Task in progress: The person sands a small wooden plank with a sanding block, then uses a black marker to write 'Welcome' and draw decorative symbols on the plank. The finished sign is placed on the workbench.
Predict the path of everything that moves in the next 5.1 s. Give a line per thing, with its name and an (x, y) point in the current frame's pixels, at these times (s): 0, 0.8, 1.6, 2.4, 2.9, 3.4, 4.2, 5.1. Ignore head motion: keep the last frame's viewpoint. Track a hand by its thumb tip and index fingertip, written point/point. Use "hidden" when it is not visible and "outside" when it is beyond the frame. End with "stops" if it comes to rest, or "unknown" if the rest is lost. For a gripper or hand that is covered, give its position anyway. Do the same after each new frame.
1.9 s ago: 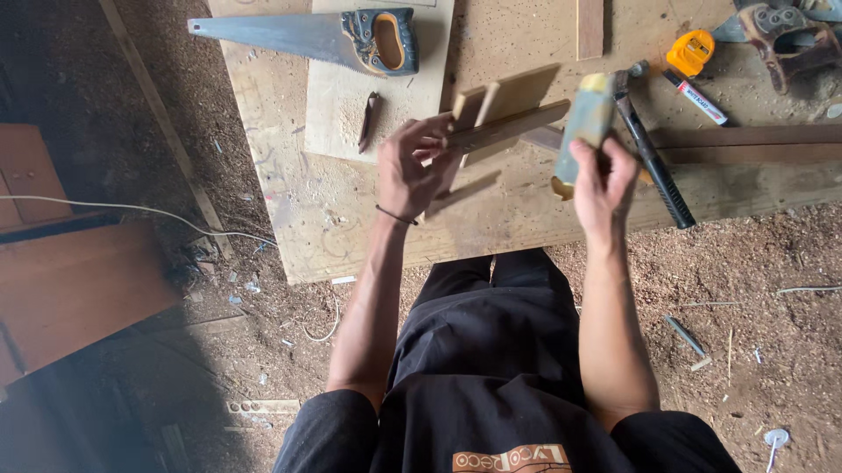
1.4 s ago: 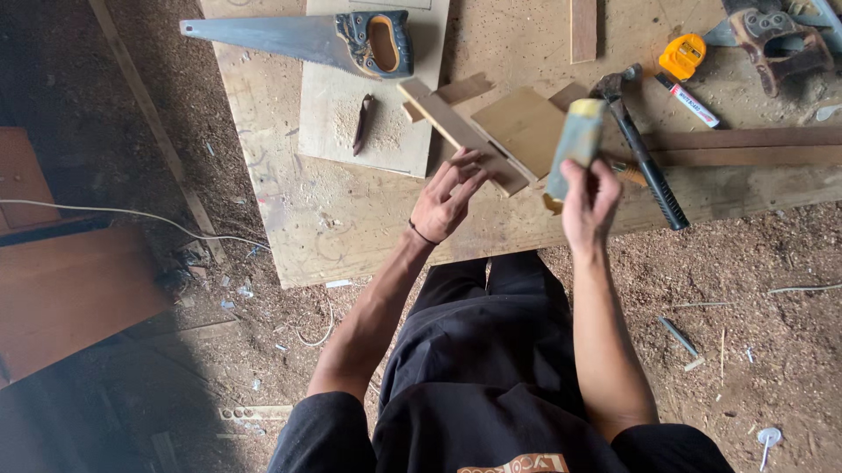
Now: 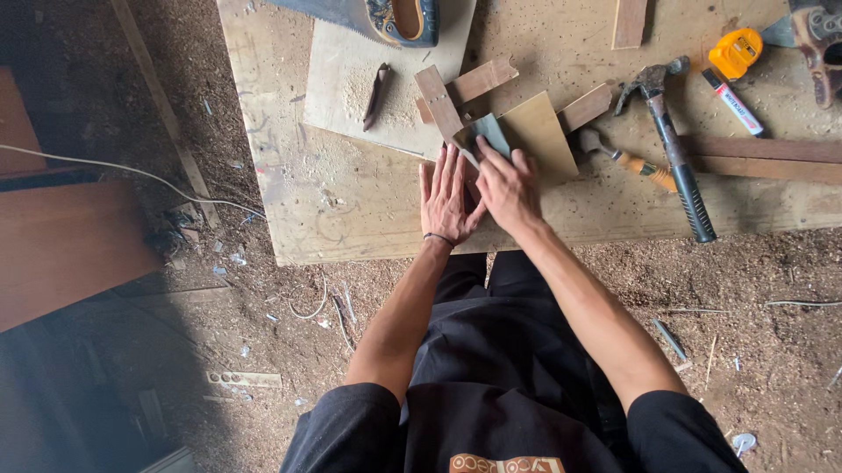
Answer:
grey-green sanding block: (487, 142) (493, 164) (539, 164) (581, 146) (556, 132) (530, 125) (540, 95) (577, 111)
left hand: (492, 197)/(458, 150) (486, 190)/(455, 145) (481, 184)/(454, 144) (482, 186)/(456, 149) (480, 186)/(460, 150) (480, 187)/(458, 150) (478, 183)/(456, 146) (487, 188)/(458, 146)
right hand: (490, 170)/(494, 166) (496, 195)/(499, 194) (522, 193)/(528, 198) (561, 173)/(564, 172) (539, 159)/(545, 167) (520, 155)/(522, 137) (523, 130)/(528, 103) (575, 144)/(576, 121)

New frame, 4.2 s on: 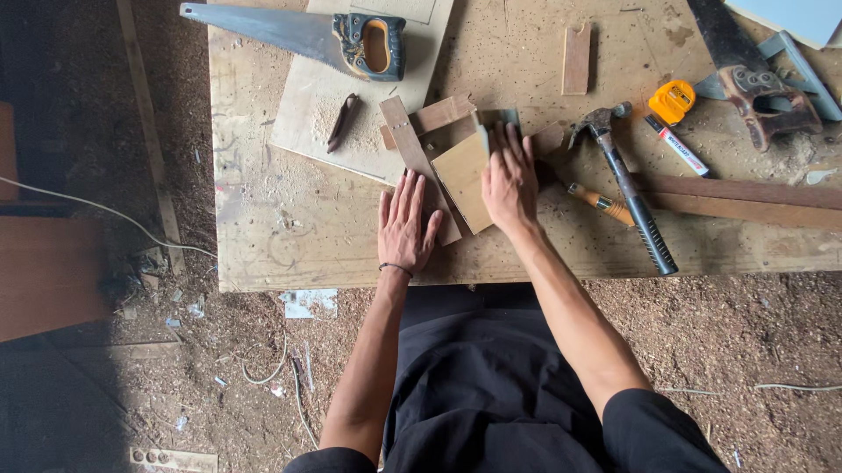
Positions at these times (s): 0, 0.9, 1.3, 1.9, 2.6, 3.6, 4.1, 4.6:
grey-green sanding block: (500, 134) (535, 151) (539, 141) (533, 145) (551, 128) (532, 151) (470, 179) (470, 150)
left hand: (439, 213)/(418, 176) (449, 219)/(422, 177) (456, 219)/(422, 176) (458, 220)/(423, 177) (457, 224)/(424, 180) (455, 220)/(420, 179) (439, 212)/(418, 178) (435, 213)/(417, 179)
right hand: (484, 165)/(489, 140) (533, 181)/(534, 160) (540, 175)/(539, 164) (540, 176)/(539, 140) (544, 165)/(546, 130) (532, 182)/(527, 147) (493, 204)/(476, 180) (468, 181)/(459, 151)

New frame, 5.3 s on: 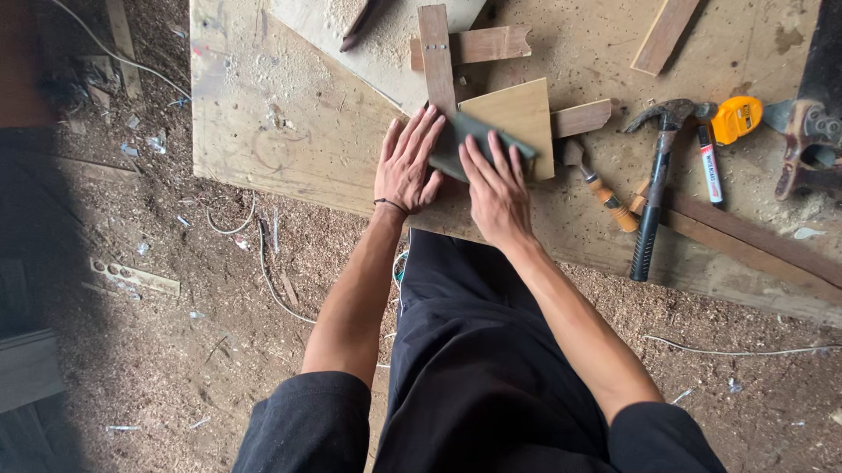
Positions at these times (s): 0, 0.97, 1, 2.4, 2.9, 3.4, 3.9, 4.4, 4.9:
grey-green sanding block: (480, 150) (475, 142) (474, 153) (484, 193) (424, 99) (412, 116) (415, 136) (400, 115) (393, 99)
left hand: (449, 172)/(438, 115) (435, 170)/(436, 116) (436, 170)/(436, 116) (441, 182)/(403, 148) (440, 184)/(400, 157) (424, 182)/(399, 153) (422, 179)/(399, 152) (442, 184)/(390, 152) (452, 183)/(385, 153)
right hand: (474, 182)/(466, 147) (479, 172)/(472, 139) (478, 179)/(468, 147) (489, 201)/(468, 175) (460, 112)/(428, 96) (449, 136)/(423, 113) (456, 150)/(431, 125) (449, 125)/(420, 112) (432, 112)/(413, 95)

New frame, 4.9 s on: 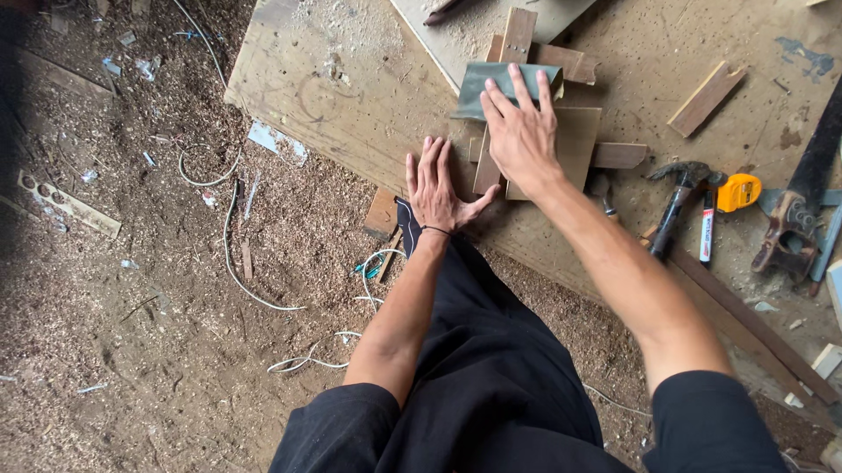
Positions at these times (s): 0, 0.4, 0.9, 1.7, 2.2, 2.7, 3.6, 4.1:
wooden sign assembly of slats and a square panel: (539, 129) (539, 129) (528, 128) (520, 115) (528, 104) (522, 95) (534, 118) (553, 179)
grey-green sanding block: (508, 92) (575, 82) (620, 146) (615, 130) stops
chisel with an orange wooden handle: (609, 210) hidden hidden (629, 261) (611, 125) (600, 126) (679, 186) (637, 233)
left hand: (497, 187)/(443, 140) (494, 186)/(442, 138) (506, 173)/(477, 129) (498, 156)/(468, 92) (493, 164)/(478, 105) (494, 153)/(465, 92) (499, 170)/(488, 119) (546, 162)/(548, 126)
right hand: (498, 115)/(483, 94) (576, 106)/(563, 76) (605, 188)/(661, 157) (633, 292)/(646, 271) (619, 188)/(640, 146) (605, 187)/(614, 145) (668, 229)/(690, 203) (618, 259)/(630, 249)

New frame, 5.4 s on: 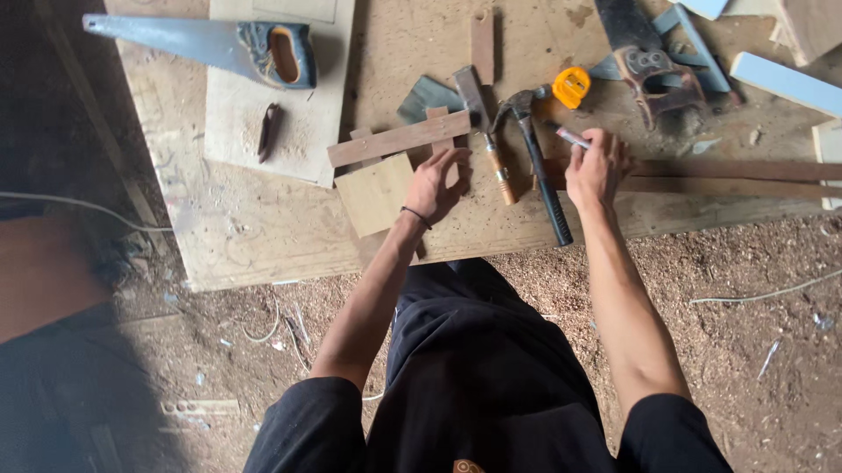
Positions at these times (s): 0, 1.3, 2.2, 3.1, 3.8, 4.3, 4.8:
wooden sign assembly of slats and a square panel: (392, 173) (360, 242) stops
white-barrelled marker pen: (579, 141) (444, 212) (439, 192) (406, 200) (381, 237) (381, 236) (372, 228)
black marker cap: hidden (414, 210) (344, 196) (375, 189) (363, 204) (371, 171) (380, 140)
left hand: (468, 175)/(469, 152) (394, 226)/(403, 254) (313, 246)/(321, 227) (325, 253)/(326, 235) (329, 262)/(331, 254) (337, 260)/(334, 247) (328, 206)/(347, 187)
right hand: (576, 146)/(584, 135) (405, 222)/(419, 236) (406, 195)/(417, 213) (401, 214)/(423, 208) (400, 219)/(422, 226) (391, 221)/(412, 228) (370, 240)/(395, 249)

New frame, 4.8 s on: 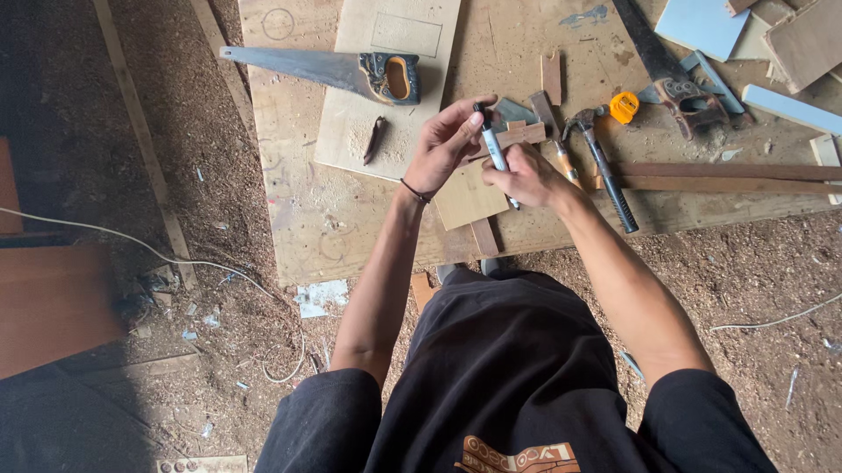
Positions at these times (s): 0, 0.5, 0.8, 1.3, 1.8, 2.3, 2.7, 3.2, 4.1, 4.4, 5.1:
white-barrelled marker pen: (497, 158) (496, 172) (503, 185) (553, 176) (536, 150) (534, 96) (498, 128) (492, 133) (482, 144) stops
black marker cap: (480, 113) (484, 126) (489, 146) (573, 147) (569, 154) (568, 89) (530, 114) (522, 119) (511, 137) stops
left hand: (478, 118)/(492, 106) (484, 134)/(488, 112) (496, 152)/(498, 133) (466, 194)/(457, 181) (487, 196)/(477, 175) (485, 186)/(464, 160) (477, 185)/(453, 162) (474, 184)/(452, 166) stops
right hand: (487, 177)/(510, 186) (483, 187)/(491, 201) (494, 203)/(499, 212) (522, 188)/(539, 198) (506, 145)/(508, 144) (501, 97)/(507, 100) (468, 138)/(475, 136) (463, 143)/(474, 141) (455, 150)/(465, 145) stops

